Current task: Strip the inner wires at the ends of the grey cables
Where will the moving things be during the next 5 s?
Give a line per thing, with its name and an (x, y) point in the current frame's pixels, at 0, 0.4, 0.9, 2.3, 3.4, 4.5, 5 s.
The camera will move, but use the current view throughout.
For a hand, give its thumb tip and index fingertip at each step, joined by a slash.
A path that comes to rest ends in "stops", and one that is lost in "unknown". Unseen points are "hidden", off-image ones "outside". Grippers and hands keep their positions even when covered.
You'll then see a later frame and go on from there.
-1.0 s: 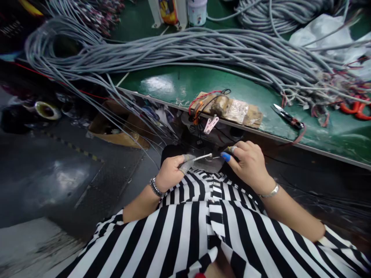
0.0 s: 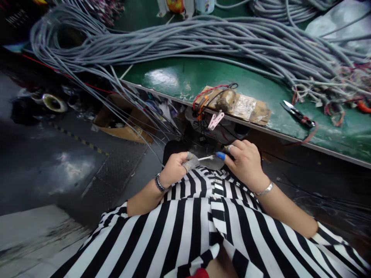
thin metal pick tool: (217, 155) (217, 157) (216, 157) (229, 159) (227, 159) (221, 161) (235, 146)
right hand: (221, 153)/(230, 157) (219, 157)/(227, 162) (218, 158)/(220, 162) (235, 161)/(239, 164) (235, 160)/(238, 163) (226, 163)/(230, 165) (239, 147)/(238, 147)

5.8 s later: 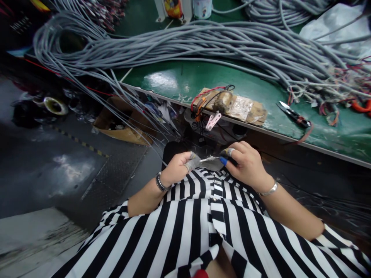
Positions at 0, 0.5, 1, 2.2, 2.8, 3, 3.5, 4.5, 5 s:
thin metal pick tool: (220, 157) (221, 157) (217, 157) (217, 158) (230, 151) (228, 158) (226, 158) (220, 160) (220, 162)
left hand: (202, 163)/(200, 164) (202, 162)/(199, 164) (202, 163)/(199, 164) (200, 165)/(199, 166) (196, 156)/(200, 156) (199, 160)/(204, 156) (197, 161)/(204, 157) (200, 163)/(201, 164) (197, 165)/(197, 170)
right hand: (226, 159)/(225, 159) (228, 158)/(228, 159) (218, 158)/(220, 161) (219, 158)/(220, 160) (235, 153)/(235, 152) (235, 161)/(234, 159) (233, 160)/(233, 163) (224, 163)/(226, 163) (224, 163)/(226, 165)

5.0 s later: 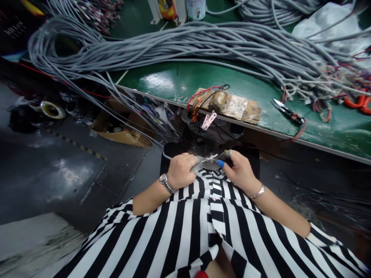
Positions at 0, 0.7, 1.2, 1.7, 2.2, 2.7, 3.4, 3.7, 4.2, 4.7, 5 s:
grey cable with stripped end: (201, 161) (203, 163) (203, 163) (199, 162) (202, 165) (202, 161) (201, 161) (201, 162) (198, 168) (197, 161) (196, 160)
thin metal pick tool: (217, 161) (215, 155) (212, 153) (222, 159) (214, 159) (209, 151) (210, 154) (209, 155) (219, 143) (212, 154) (213, 153)
left hand: (195, 164)/(194, 170) (195, 167)/(196, 170) (196, 169)/(196, 171) (195, 166)/(192, 170) (195, 170)/(195, 172) (196, 167)/(198, 167) (201, 166)/(207, 161) (205, 169)/(211, 164) (195, 169)/(204, 164) (198, 164)/(195, 143) (196, 165)/(197, 162)
right hand: (221, 162)/(223, 164) (222, 158)/(224, 159) (213, 154)/(215, 158) (228, 161)/(231, 162) (218, 160)/(222, 163) (211, 153)/(213, 157) (216, 156)/(218, 158) (214, 155)/(215, 158) (221, 147)/(223, 152) (215, 156)/(214, 154) (214, 156)/(212, 154)

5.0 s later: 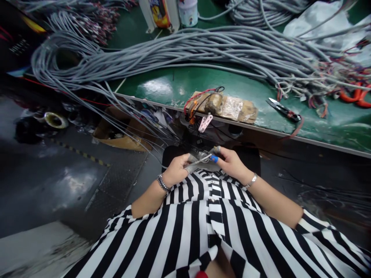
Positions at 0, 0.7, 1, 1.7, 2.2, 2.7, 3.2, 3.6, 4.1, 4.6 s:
left hand: (196, 167)/(197, 164) (197, 165)/(199, 167) (195, 163)/(194, 164) (196, 165)/(196, 165) (196, 166)/(197, 165) (196, 169)/(198, 170) (197, 164)/(199, 165) (200, 163)/(201, 163) (197, 163)/(196, 164) (198, 158)/(195, 164)
right hand: (213, 158)/(211, 156) (212, 160)/(215, 161) (218, 160)/(220, 157) (215, 161)/(218, 161) (214, 161)/(218, 162) (211, 157)/(216, 162) (214, 155)/(216, 159) (214, 159)/(217, 163) (213, 162)/(215, 164) (212, 159)/(211, 155)

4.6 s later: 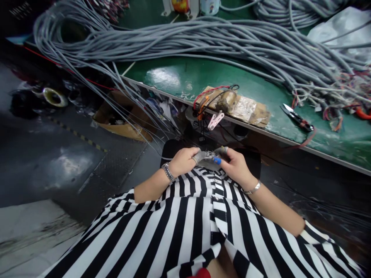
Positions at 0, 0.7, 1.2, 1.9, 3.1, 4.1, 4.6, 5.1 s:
thin metal pick tool: (214, 156) (224, 153) (219, 155) (218, 156) (219, 155) (219, 158) (217, 160) (215, 159)
left hand: (201, 156)/(198, 161) (198, 156)/(200, 155) (201, 161)/(202, 161) (200, 160)/(202, 159) (202, 164)/(204, 163) (205, 161)/(201, 163) stops
right hand: (216, 158)/(215, 154) (230, 156)/(234, 158) (224, 157)/(229, 159) (223, 156)/(228, 160) (220, 156)/(223, 158) (222, 158)/(223, 160) (221, 161)/(222, 161) (218, 160)/(223, 163)

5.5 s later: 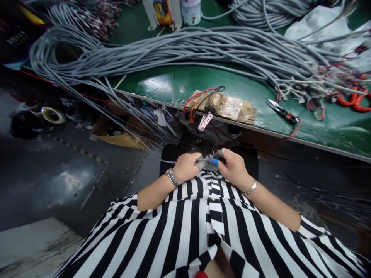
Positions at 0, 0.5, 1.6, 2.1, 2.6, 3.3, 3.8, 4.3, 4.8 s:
grey cable with stripped end: (202, 159) (198, 159) (196, 155) (198, 159) (197, 159) (194, 156) (197, 159) (197, 158) (189, 152)
thin metal pick tool: (210, 159) (215, 158) (215, 155) (212, 155) (216, 154) (218, 152) (211, 162) (213, 157) (215, 155)
left hand: (202, 163)/(199, 165) (198, 160)/(193, 164) (196, 158)/(195, 156) (198, 161)/(198, 161) (197, 162)/(197, 162) (194, 159)/(195, 158) (196, 162)/(197, 161) (197, 161)/(198, 161) (191, 154)/(191, 154)
right hand: (214, 159)/(220, 163) (219, 159)/(226, 162) (220, 156)/(225, 158) (216, 155)/(220, 158) (219, 156)/(223, 158) (222, 154)/(225, 156) (214, 162)/(221, 165) (218, 157)/(223, 160) (218, 157)/(223, 159)

